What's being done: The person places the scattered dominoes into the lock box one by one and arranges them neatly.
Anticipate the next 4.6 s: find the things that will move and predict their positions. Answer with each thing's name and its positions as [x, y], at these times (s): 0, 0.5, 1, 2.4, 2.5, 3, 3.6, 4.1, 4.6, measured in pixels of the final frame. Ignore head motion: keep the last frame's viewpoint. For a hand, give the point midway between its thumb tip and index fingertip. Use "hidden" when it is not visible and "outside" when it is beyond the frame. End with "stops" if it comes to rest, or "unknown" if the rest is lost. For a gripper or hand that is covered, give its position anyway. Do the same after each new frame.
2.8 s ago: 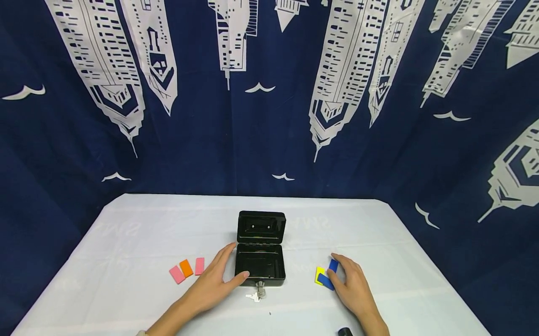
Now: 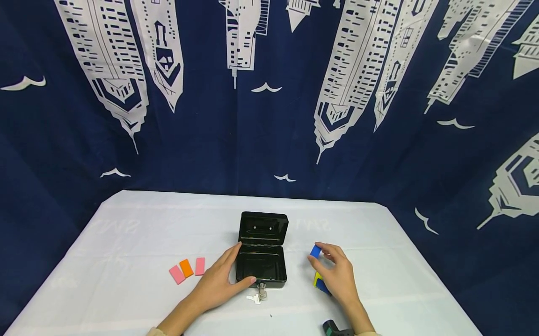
blue domino: [316, 252] [300, 248] [285, 248] [253, 254] [252, 255] [245, 263] [245, 265] stops
right hand: [318, 250] [303, 248] [287, 247] [256, 255] [254, 255] [249, 264] stops

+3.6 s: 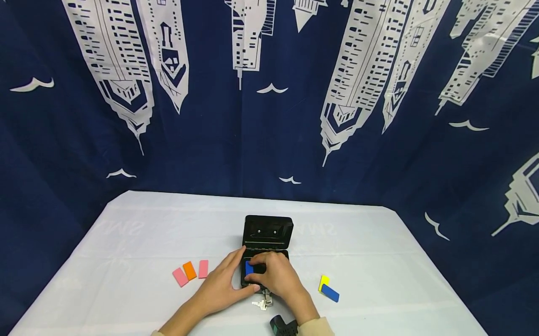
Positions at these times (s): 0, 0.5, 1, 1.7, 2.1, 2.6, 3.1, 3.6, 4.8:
right hand: [253, 270] [251, 269] [252, 268] [253, 268] [267, 262] [283, 257] [303, 258] [318, 266] [327, 281]

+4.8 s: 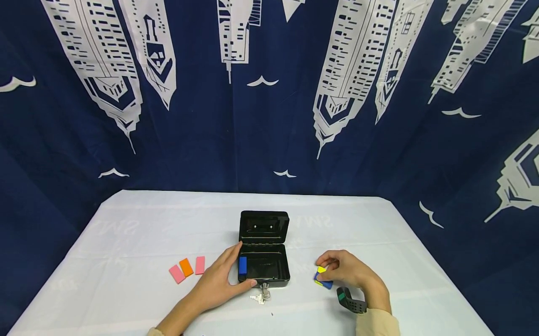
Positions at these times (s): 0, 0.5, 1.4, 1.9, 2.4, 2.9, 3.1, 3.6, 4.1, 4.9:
blue domino: [324, 281] [316, 275] [310, 269] [307, 260] [305, 253] [300, 250] [299, 250] [296, 248] [288, 249] [278, 249]
yellow domino: [320, 273] [314, 270] [312, 265] [304, 265] [305, 260] [305, 256] stops
right hand: [323, 273] [316, 269] [314, 271] [310, 263] [308, 255] [302, 252] [301, 251] [296, 250] [290, 250] [279, 250]

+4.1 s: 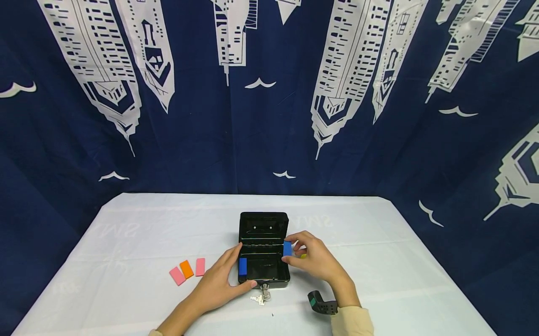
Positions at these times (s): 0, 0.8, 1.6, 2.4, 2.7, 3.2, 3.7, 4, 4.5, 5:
blue domino: [287, 249] [277, 250] [266, 254] [256, 260] [255, 261] [253, 264] stops
right hand: [289, 251] [279, 251] [268, 254] [260, 261] [259, 262] [258, 264] stops

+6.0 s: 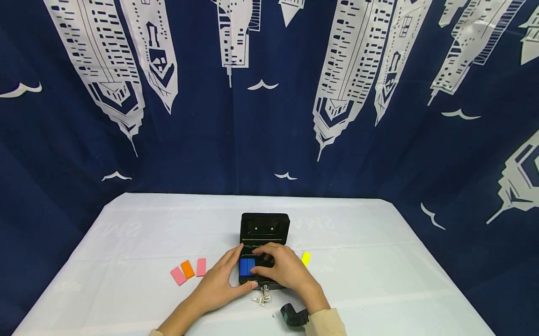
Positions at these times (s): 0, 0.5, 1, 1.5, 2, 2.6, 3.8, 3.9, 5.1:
right hand: [257, 262] [261, 259] [270, 256] [280, 252] [290, 248] [301, 247] [310, 262] [310, 262] [308, 252]

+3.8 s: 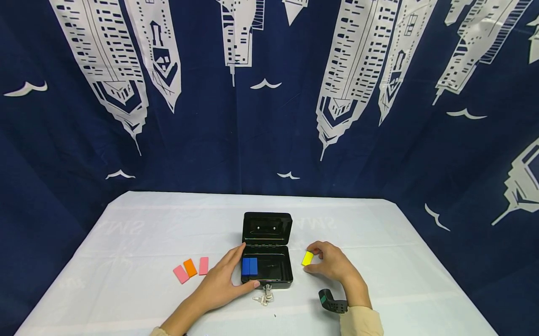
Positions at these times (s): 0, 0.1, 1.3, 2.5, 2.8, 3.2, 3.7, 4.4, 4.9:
yellow domino: [307, 259] [307, 259] [306, 250] [293, 250] [289, 251] [286, 251] [279, 254] [272, 257] [264, 261]
right hand: [312, 261] [313, 262] [311, 252] [297, 250] [294, 252] [291, 253] [284, 255] [277, 257] [270, 261]

